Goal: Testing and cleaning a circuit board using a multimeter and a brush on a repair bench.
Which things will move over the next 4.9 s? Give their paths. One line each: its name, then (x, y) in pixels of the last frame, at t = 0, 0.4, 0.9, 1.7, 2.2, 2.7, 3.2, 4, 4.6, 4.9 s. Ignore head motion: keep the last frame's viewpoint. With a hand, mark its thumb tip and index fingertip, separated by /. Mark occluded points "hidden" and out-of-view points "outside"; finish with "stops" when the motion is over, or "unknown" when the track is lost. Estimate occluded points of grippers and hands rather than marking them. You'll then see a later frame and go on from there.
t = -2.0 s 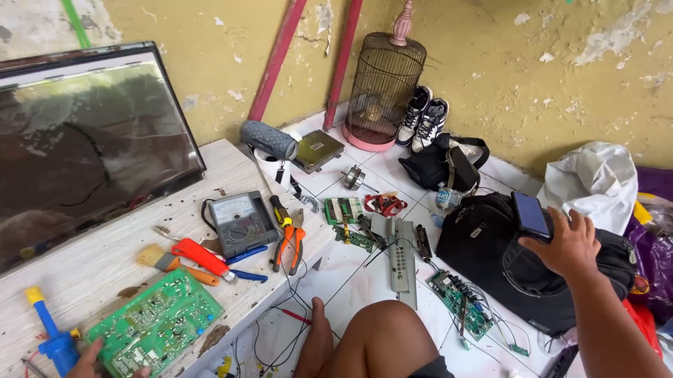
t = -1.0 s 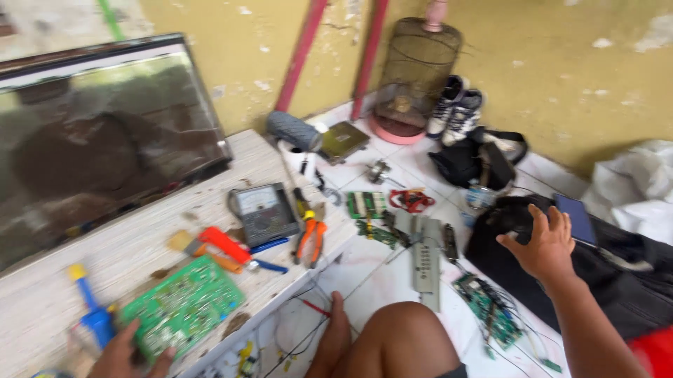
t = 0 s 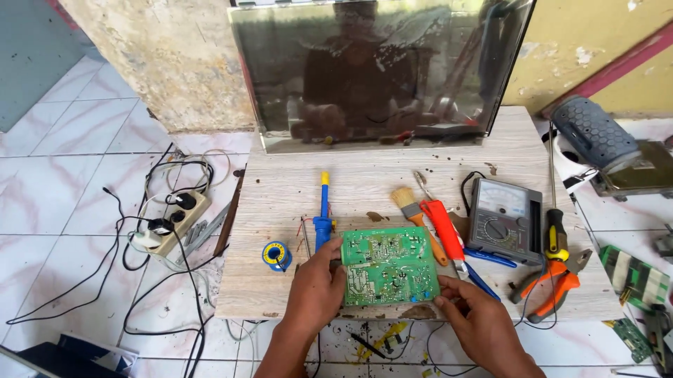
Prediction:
green circuit board: (388, 267) (400, 266) (412, 301) (408, 306) (403, 283) (405, 282) (408, 280) (405, 278) (406, 281) (409, 284)
left hand: (340, 272)/(339, 240) (347, 273)/(338, 237) (353, 310)/(347, 272) (338, 291)/(345, 263) (333, 270)/(351, 244) (343, 273)/(350, 240) (350, 288)/(351, 244) (346, 288)/(350, 244) (349, 286)/(351, 245) (351, 285)/(349, 244)
right hand: (441, 305)/(440, 283) (452, 304)/(452, 284) (475, 335)/(476, 321) (475, 334)/(469, 329) (463, 313)/(456, 305) (465, 310)/(460, 303) (472, 312)/(467, 305) (468, 316)/(467, 310) (467, 315)/(466, 311) (471, 314)/(469, 306)

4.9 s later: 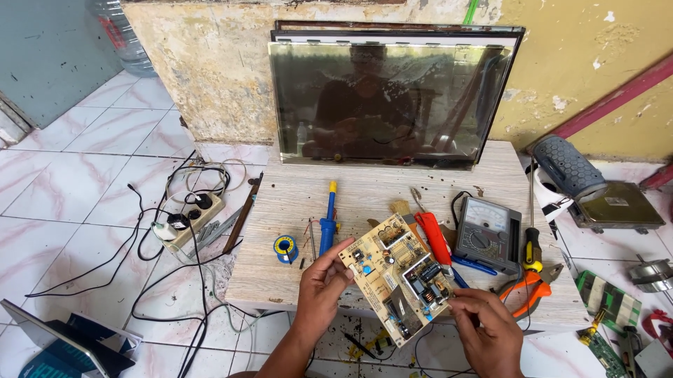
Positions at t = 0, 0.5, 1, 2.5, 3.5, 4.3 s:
green circuit board: (401, 279) (412, 267) (411, 262) (406, 264) (406, 265) (400, 266)
left hand: (351, 276)/(351, 240) (369, 291)/(359, 243) (375, 302)/(357, 232) (373, 297)/(351, 229) (371, 288)/(352, 230) (369, 280)/(349, 228)
right hand: (453, 311)/(452, 303) (463, 304)/(463, 293) (462, 300)/(462, 288) (453, 312)/(456, 281) (449, 314)/(454, 284) (447, 317)/(450, 284)

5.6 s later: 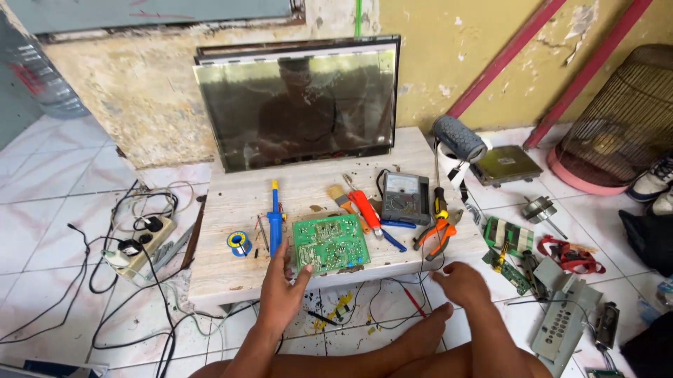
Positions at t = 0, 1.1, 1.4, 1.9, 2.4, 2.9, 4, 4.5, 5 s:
red multimeter probe: (414, 301) hidden hidden hidden hidden (399, 264) (394, 268) (385, 271) (383, 270)
black multimeter probe: hidden (316, 289) (266, 263) (324, 296) (350, 336) hidden (280, 245) (286, 244) (289, 247)
left hand: (310, 270)/(286, 243) (328, 300)/(337, 296) (284, 270)/(291, 263) (329, 295)/(334, 278) (357, 330)/(368, 306) (317, 256)/(317, 230) (297, 236)/(287, 223) (306, 237)/(292, 222) (316, 246)/(292, 223)
right hand: (432, 275)/(447, 275) (456, 245)/(448, 236) (484, 244)/(475, 236) (455, 246)/(471, 235) (357, 342)/(351, 335) (380, 255)/(386, 246) (370, 248)/(370, 245) (362, 254)/(362, 251) (361, 256)/(363, 247)

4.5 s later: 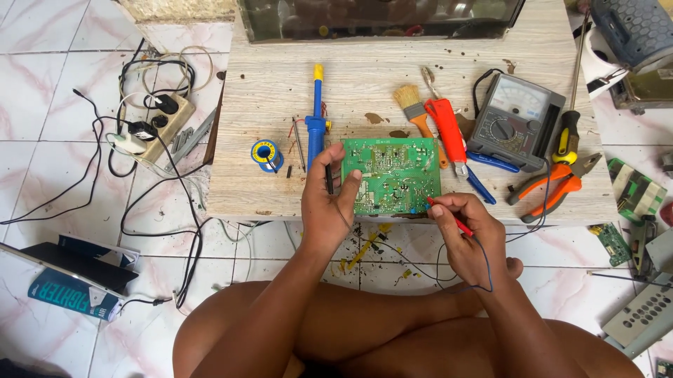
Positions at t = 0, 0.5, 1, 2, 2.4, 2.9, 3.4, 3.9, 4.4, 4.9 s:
red multimeter probe: (452, 218) (451, 216) (420, 223) (414, 219) (407, 225) (416, 219) (414, 220) (414, 225) (435, 212) (433, 212)
black multimeter probe: (329, 178) (333, 181) (344, 182) (345, 187) stops
left hand: (359, 173)/(340, 145) (370, 185)/(340, 146) (371, 195)/(347, 150) (370, 195)/(348, 151) (370, 195)/(351, 151) (372, 197)/(351, 153) (373, 197)/(354, 154) (373, 197)/(355, 153) (375, 194)/(355, 148) (378, 193)/(357, 146)
right hand: (436, 209)/(436, 204) (434, 210)/(439, 198) (408, 223)/(409, 208) (404, 222)/(404, 208) (400, 226)/(401, 213) (406, 219)/(406, 208) (405, 221)/(402, 208) (405, 226)/(404, 212) (421, 207)/(419, 200) (418, 208)/(415, 201)

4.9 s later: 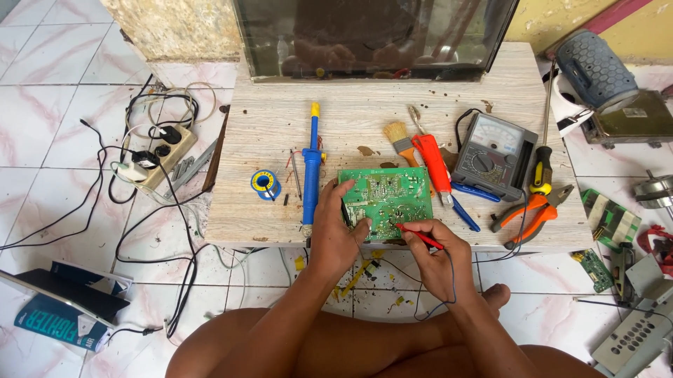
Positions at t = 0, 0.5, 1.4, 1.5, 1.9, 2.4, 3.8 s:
green circuit board: (386, 204) (385, 204) (387, 206) (388, 206) (388, 207) (386, 206) (381, 221)
red multimeter probe: (422, 237) (426, 236) (439, 235) (438, 233) (438, 236) (432, 239) (450, 244)
black multimeter probe: (345, 213) (345, 213) (349, 214) (349, 214) (345, 211) (344, 210) (337, 226)
left hand: (370, 219)/(351, 176) (370, 215)/(351, 173) (370, 222)/(353, 179) (370, 222)/(355, 178) (361, 220)/(353, 176) (356, 224)/(353, 182) (359, 207)/(368, 191)
right hand: (408, 234)/(405, 227) (412, 233)/(410, 227) (425, 232)/(423, 224) (424, 230)/(426, 223) (424, 231)/(427, 222) (418, 239)/(416, 230) (436, 245)/(437, 231)

